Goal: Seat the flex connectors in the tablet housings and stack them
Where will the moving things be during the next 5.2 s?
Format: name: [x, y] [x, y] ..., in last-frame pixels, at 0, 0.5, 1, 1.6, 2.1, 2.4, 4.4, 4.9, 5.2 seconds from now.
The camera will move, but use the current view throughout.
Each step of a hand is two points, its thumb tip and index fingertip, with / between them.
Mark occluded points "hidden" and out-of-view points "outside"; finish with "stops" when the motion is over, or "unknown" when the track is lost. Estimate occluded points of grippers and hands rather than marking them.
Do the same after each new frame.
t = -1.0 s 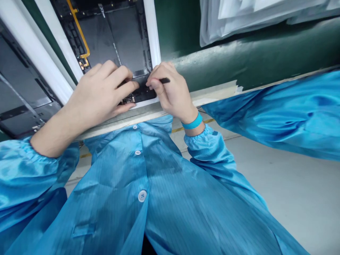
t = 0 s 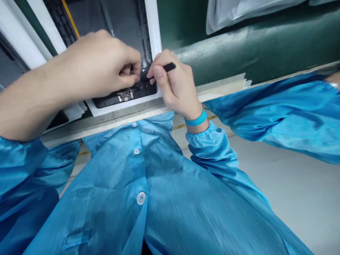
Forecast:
black tweezers: [160, 71] [189, 53] [190, 52] [190, 53] [166, 65] [168, 66] [148, 132] [164, 96] [77, 108]
tablet housing on white sleeve: [104, 18] [104, 18] [104, 18] [104, 18] [104, 18] [104, 18] [104, 39] outside outside
left hand: [133, 72]/[129, 80] [188, 65]/[134, 76] [157, 73]/[131, 75] [140, 75]/[130, 75] [138, 74]/[129, 77] [135, 75]/[128, 78] outside unknown
right hand: [157, 68]/[150, 81] [197, 27]/[173, 56] [194, 30]/[174, 56] [191, 32]/[172, 61] [163, 58]/[152, 76] [155, 56]/[151, 77] [145, 119]/[129, 124] [164, 74]/[156, 101] [39, 96]/[71, 114]

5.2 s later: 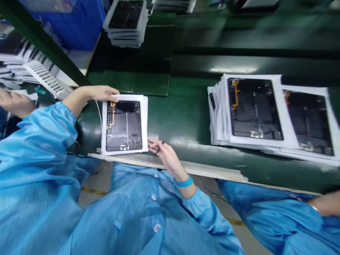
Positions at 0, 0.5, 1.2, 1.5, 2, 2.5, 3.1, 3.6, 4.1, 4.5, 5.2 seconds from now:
black tweezers: [160, 147] [189, 162] [265, 171] [287, 160] [177, 167] [207, 158] [190, 152] [189, 156] [186, 157] stops
tablet housing on white sleeve: [254, 108] [254, 108] [246, 110] [244, 111] [169, 132] [174, 129] stops
left hand: [121, 103]/[116, 103] [199, 78]/[200, 79] [214, 84]/[206, 86] [223, 83]/[216, 89] [168, 107]/[162, 108] [167, 159]/[164, 156] [167, 158]/[173, 157] [164, 159]/[173, 159] [167, 155]/[171, 159] [169, 156]/[171, 160] [166, 158]/[173, 159]
right hand: [157, 140]/[151, 148] [194, 153]/[177, 158] [280, 166]/[250, 163] [301, 152]/[272, 144] [179, 162]/[166, 160] [210, 152]/[193, 155] [187, 150]/[181, 154] [189, 153]/[179, 157] [184, 154]/[176, 157] stops

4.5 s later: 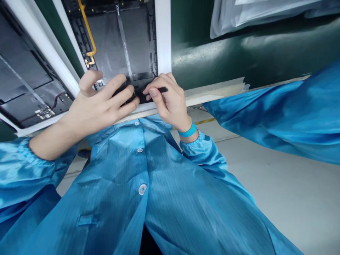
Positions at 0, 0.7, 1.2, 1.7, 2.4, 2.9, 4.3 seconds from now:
black tweezers: [157, 91] [156, 91] [150, 95] [158, 83] [174, 76] [172, 78] [169, 79]
left hand: [130, 102]/[137, 105] [128, 106]/[140, 103] [123, 106]/[137, 101] [127, 109]/[138, 98] [133, 111]/[143, 95] [142, 101]/[147, 93] [150, 76]/[139, 80]
right hand: [150, 90]/[142, 96] [150, 91]/[143, 95] [143, 94]/[137, 97] [155, 77]/[145, 88] [172, 70]/[158, 84] [170, 71]/[156, 86] [166, 77]/[152, 87]

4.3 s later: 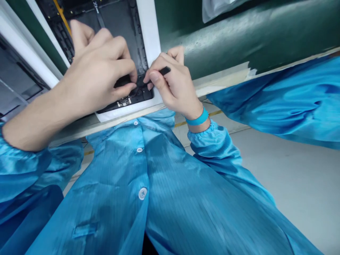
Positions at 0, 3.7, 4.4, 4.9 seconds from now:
black tweezers: [157, 76] hidden [39, 183] [64, 95]
tablet housing on white sleeve: [101, 21] [127, 104] outside outside
right hand: [150, 74]/[143, 86] [139, 141]/[143, 137] outside/[41, 178] [46, 96]/[79, 104]

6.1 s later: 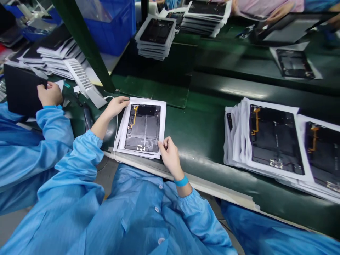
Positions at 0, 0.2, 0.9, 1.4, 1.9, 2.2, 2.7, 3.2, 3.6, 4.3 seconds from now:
black tweezers: [166, 144] [159, 143] [158, 141] [160, 140] [161, 136] [160, 138] [158, 129] [158, 132] [154, 133] [159, 132]
tablet housing on white sleeve: [143, 128] [141, 131] [139, 131] [137, 131] [139, 132] [138, 135] [137, 132] [139, 132] [138, 135] [142, 128]
left hand: [130, 102]/[129, 100] [138, 98]/[133, 99] [128, 104]/[124, 106] [131, 104]/[128, 105] [123, 122]/[122, 127] [122, 122]/[121, 122] [125, 120]/[123, 121] [123, 118]/[125, 120] [122, 122]/[123, 122] [126, 116]/[126, 118]
right hand: [159, 141]/[165, 146] [157, 143]/[162, 146] [156, 143]/[156, 144] [153, 141]/[160, 145] [156, 136]/[160, 140] [155, 140]/[159, 144] [155, 132]/[154, 133] [157, 137]/[155, 134] stops

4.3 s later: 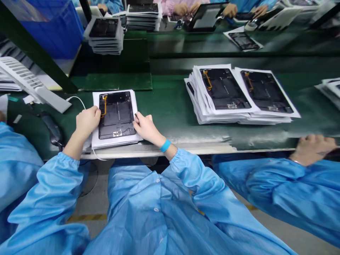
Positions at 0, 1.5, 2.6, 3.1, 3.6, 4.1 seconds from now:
black tweezers: [136, 117] [213, 139] [254, 120] [187, 154] [206, 153] [193, 135]
tablet housing on white sleeve: [116, 115] [117, 107] stops
tablet housing on white sleeve: [224, 89] [224, 89] [217, 95] [177, 124] [169, 122] [169, 122]
left hand: [97, 111]/[99, 116] [205, 64]/[197, 62] [200, 78]/[194, 83] unknown
right hand: [135, 122]/[132, 123] [209, 133]/[206, 144] [243, 109]/[236, 112] [184, 148]/[180, 157] [207, 143]/[196, 155] [192, 130]/[186, 138]

